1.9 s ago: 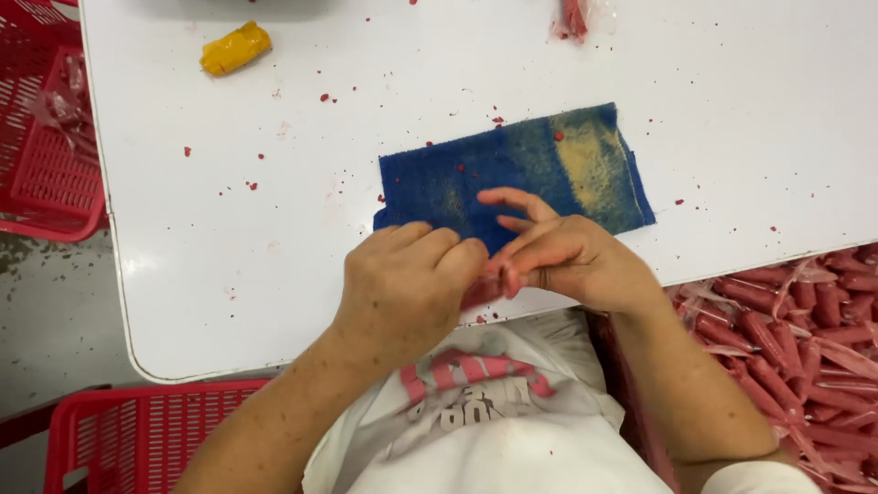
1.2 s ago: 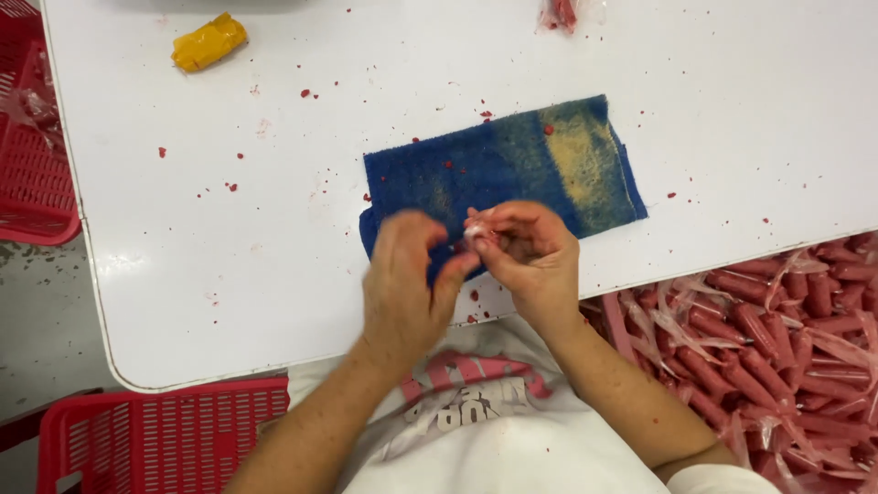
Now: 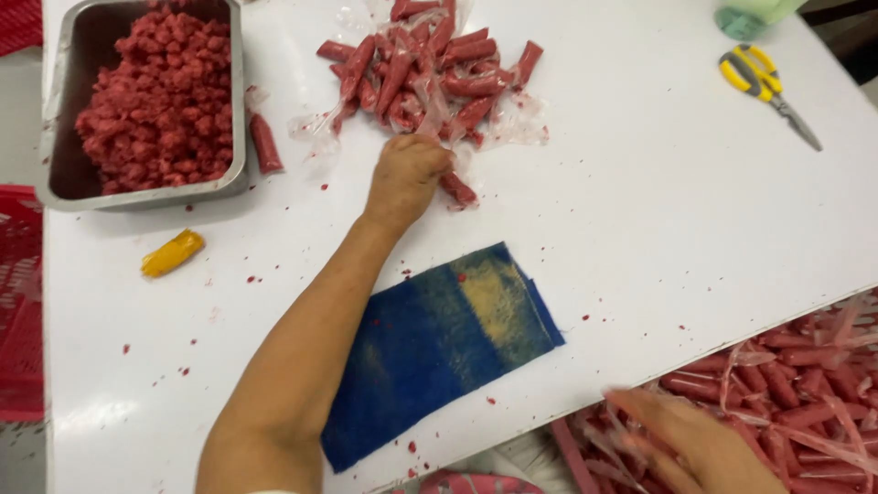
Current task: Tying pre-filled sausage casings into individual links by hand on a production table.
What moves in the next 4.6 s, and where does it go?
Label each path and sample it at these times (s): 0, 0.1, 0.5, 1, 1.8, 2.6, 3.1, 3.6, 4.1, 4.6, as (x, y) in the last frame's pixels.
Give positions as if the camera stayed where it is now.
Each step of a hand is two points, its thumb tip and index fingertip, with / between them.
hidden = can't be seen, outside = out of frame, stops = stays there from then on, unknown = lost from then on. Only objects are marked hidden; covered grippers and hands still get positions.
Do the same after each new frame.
red sausage in clear casing: (431, 126) (412, 143) (419, 375) (406, 476) outside (370, 460) (391, 387) (380, 390) (521, 359) hidden
red sausage in clear casing: (457, 188) (457, 188) (457, 188) (457, 188) (457, 188) (457, 188) (457, 188) (457, 188) (457, 188) (426, 311)
left hand: (443, 167)/(451, 167) (421, 176)/(421, 181) (400, 251)/(411, 262) (399, 468)/(422, 455) outside outside/(374, 428) (380, 416)/(356, 389) (355, 425)/(333, 349) (447, 237)/(468, 220) (430, 299)/(442, 301)
right hand: (628, 442)/(608, 397) (579, 353)/(560, 325) (443, 311)/(420, 301) (395, 485)/(364, 362) outside (383, 463)/(378, 466) (385, 389)/(393, 375) (375, 391)/(368, 384) (515, 367)/(495, 353) (485, 382)/(496, 313)

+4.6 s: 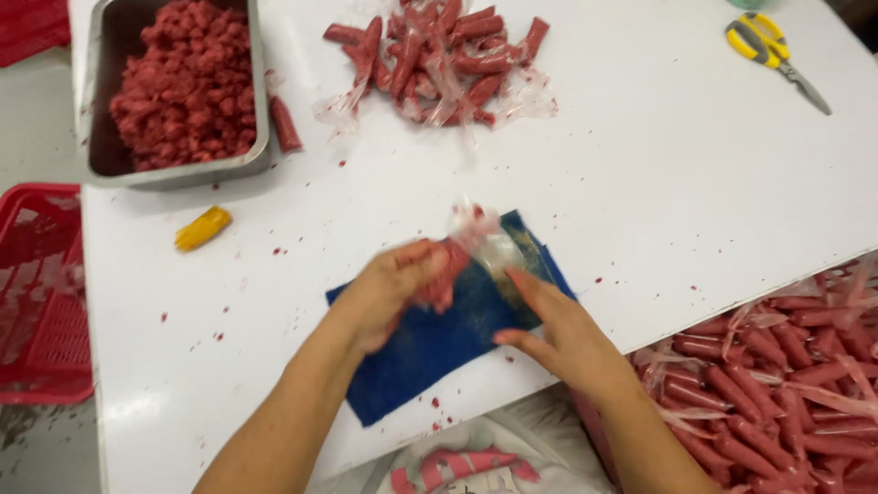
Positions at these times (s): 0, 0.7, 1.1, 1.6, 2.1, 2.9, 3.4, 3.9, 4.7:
red sausage in clear casing: (442, 272) (408, 358) (353, 405) (415, 492) (389, 343) (413, 359) (415, 362) (453, 408) hidden
red sausage in clear casing: (368, 51) (368, 51) (368, 51) (368, 51) (368, 51) (368, 51) (368, 51) (368, 51) (437, 268)
left hand: (446, 259)/(457, 262) (373, 296)/(408, 297) (267, 406)/(352, 363) outside (421, 402)/(434, 389) (420, 389)/(393, 350) (346, 349)/(359, 334) (461, 354)/(459, 371) (445, 156)/(447, 165)
right hand: (499, 337)/(509, 273) (450, 344)/(439, 341) (418, 382)/(413, 387) outside (419, 358)/(421, 360) (403, 358)/(413, 344) (404, 341)/(394, 340) (455, 375)/(448, 377) (477, 206)/(456, 177)

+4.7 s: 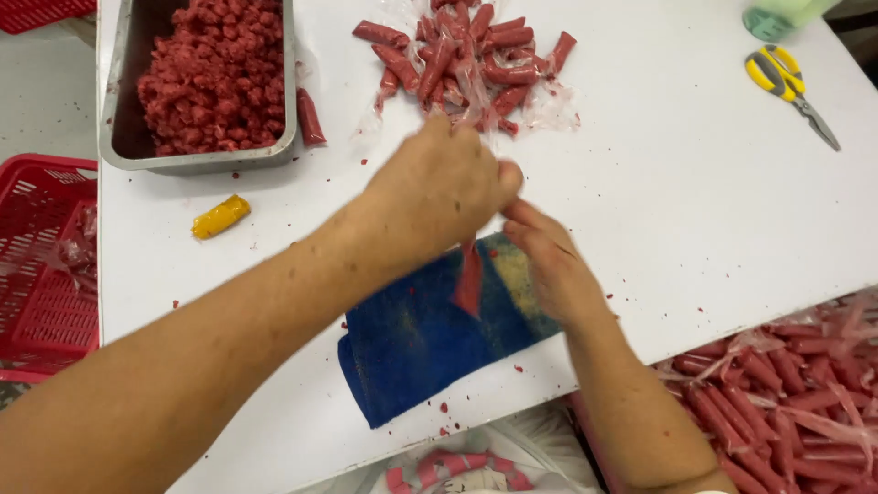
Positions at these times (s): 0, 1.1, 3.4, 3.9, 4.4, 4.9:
red sausage in clear casing: (469, 279) (412, 396) hidden hidden hidden hidden
red sausage in clear casing: (388, 85) (388, 85) (388, 85) (495, 350) (456, 397) (448, 477)
left hand: (486, 167)/(486, 176) (407, 479)/outside (389, 114)/(372, 97) (469, 248)/(462, 255) (260, 443)/(291, 388) outside
right hand: (514, 220)/(492, 189) (428, 465)/(417, 467) (683, 412)/(662, 368) (480, 282)/(476, 272) (459, 399)/(445, 411) outside

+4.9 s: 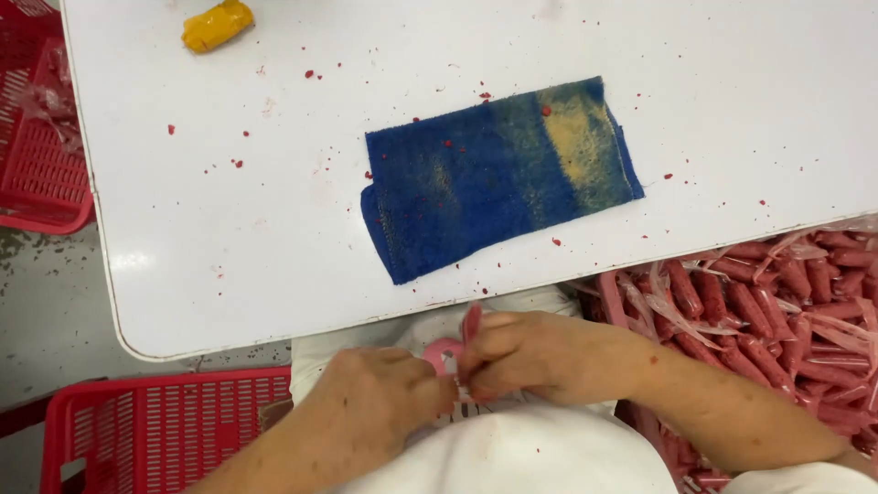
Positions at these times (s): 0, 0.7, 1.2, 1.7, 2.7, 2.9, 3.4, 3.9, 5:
red sausage in clear casing: (471, 332) (488, 257) (470, 246) (474, 227) hidden hidden hidden hidden hidden
red sausage in clear casing: outside outside outside outside outside (539, 105) (490, 223) (483, 233) (468, 254)
left hand: (439, 401)/(442, 402) (458, 247)/(455, 245) (485, 254)/(458, 229) (471, 219)/(455, 217) (449, 6)/outside (497, 149)/(488, 121) (495, 112)/(521, 163) (399, 292)/(445, 322) (448, 220)/(445, 249)
right hand: (491, 390)/(472, 399) (489, 260)/(482, 265) (473, 245)/(461, 235) (458, 220)/(484, 208) (658, 278)/(645, 247) (569, 140)/(532, 119) (491, 204)/(481, 227) (447, 303)/(451, 302) (497, 256)/(488, 268)

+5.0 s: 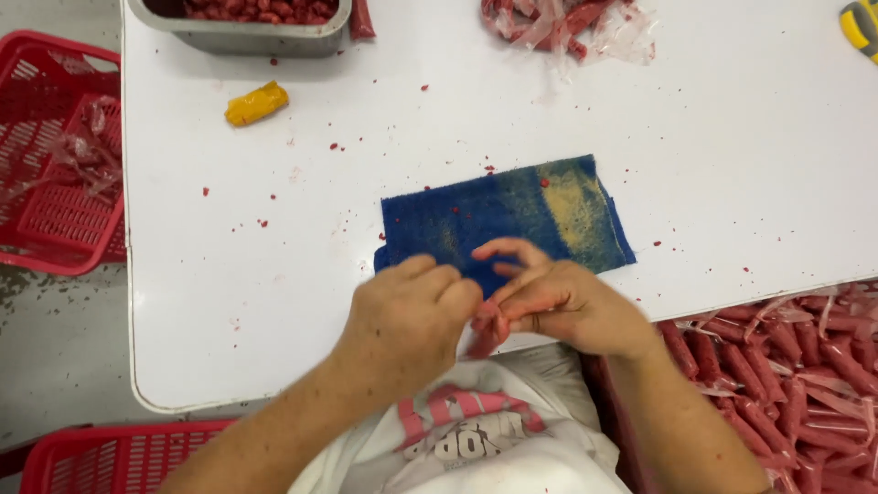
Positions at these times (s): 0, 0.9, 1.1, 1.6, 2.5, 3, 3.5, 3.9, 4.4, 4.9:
red sausage in clear casing: (484, 333) (502, 263) (524, 256) (536, 228) (612, 237) (637, 427) (498, 320) (523, 484) (500, 364) (485, 302)
left hand: (459, 289)/(456, 314) (490, 293)/(472, 265) (482, 259)/(469, 259) (525, 230)/(524, 245) (528, 267)/(512, 207) (588, 267)/(579, 310) (452, 340)/(460, 351) (483, 385)/(493, 371) (500, 294)/(495, 289) (502, 311)/(475, 279)
right hand: (503, 321)/(495, 333) (470, 272)/(492, 247) (473, 266)/(503, 243) (516, 272)/(495, 274) (558, 227)/(520, 242) (544, 304)/(533, 325) (478, 365)/(464, 355) (557, 393)/(553, 403) (517, 318)/(515, 319) (501, 298)/(472, 290)

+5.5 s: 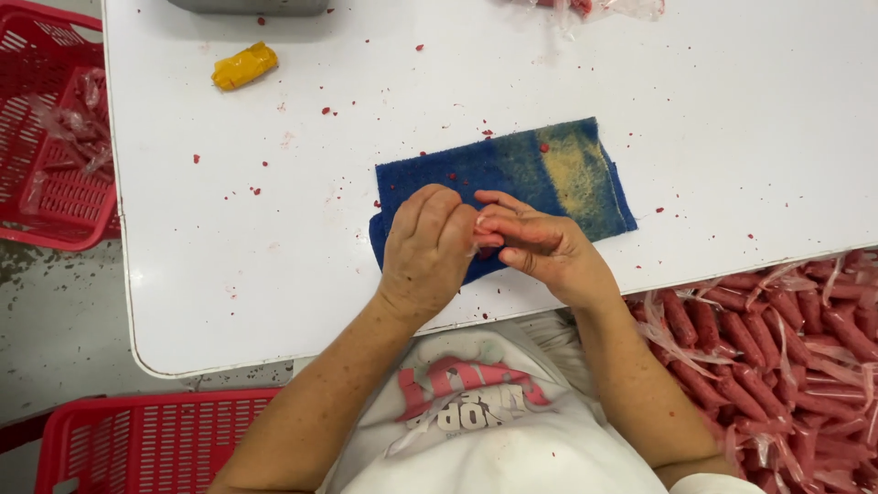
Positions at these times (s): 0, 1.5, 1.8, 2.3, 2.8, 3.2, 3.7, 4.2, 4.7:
red sausage in clear casing: (486, 240) (574, 332) hidden hidden hidden hidden hidden hidden hidden
red sausage in clear casing: outside outside outside outside (677, 123) (590, 251) (577, 234) (538, 246) (492, 330)
left hand: (484, 230)/(473, 210) (547, 221)/(541, 234) (567, 249)/(590, 209) (560, 257)/(576, 245) (565, 190)/(569, 161) (625, 215)/(617, 176) (593, 210)/(587, 200) (447, 280)/(492, 244) (469, 362)/(467, 363)
right hand: (495, 255)/(484, 224) (560, 291)/(540, 304) (745, 291)/(755, 232) outside (654, 126)/(705, 37) (539, 276)/(577, 219) (536, 249)/(534, 215) (532, 250)/(509, 255) (535, 366)/(521, 374)

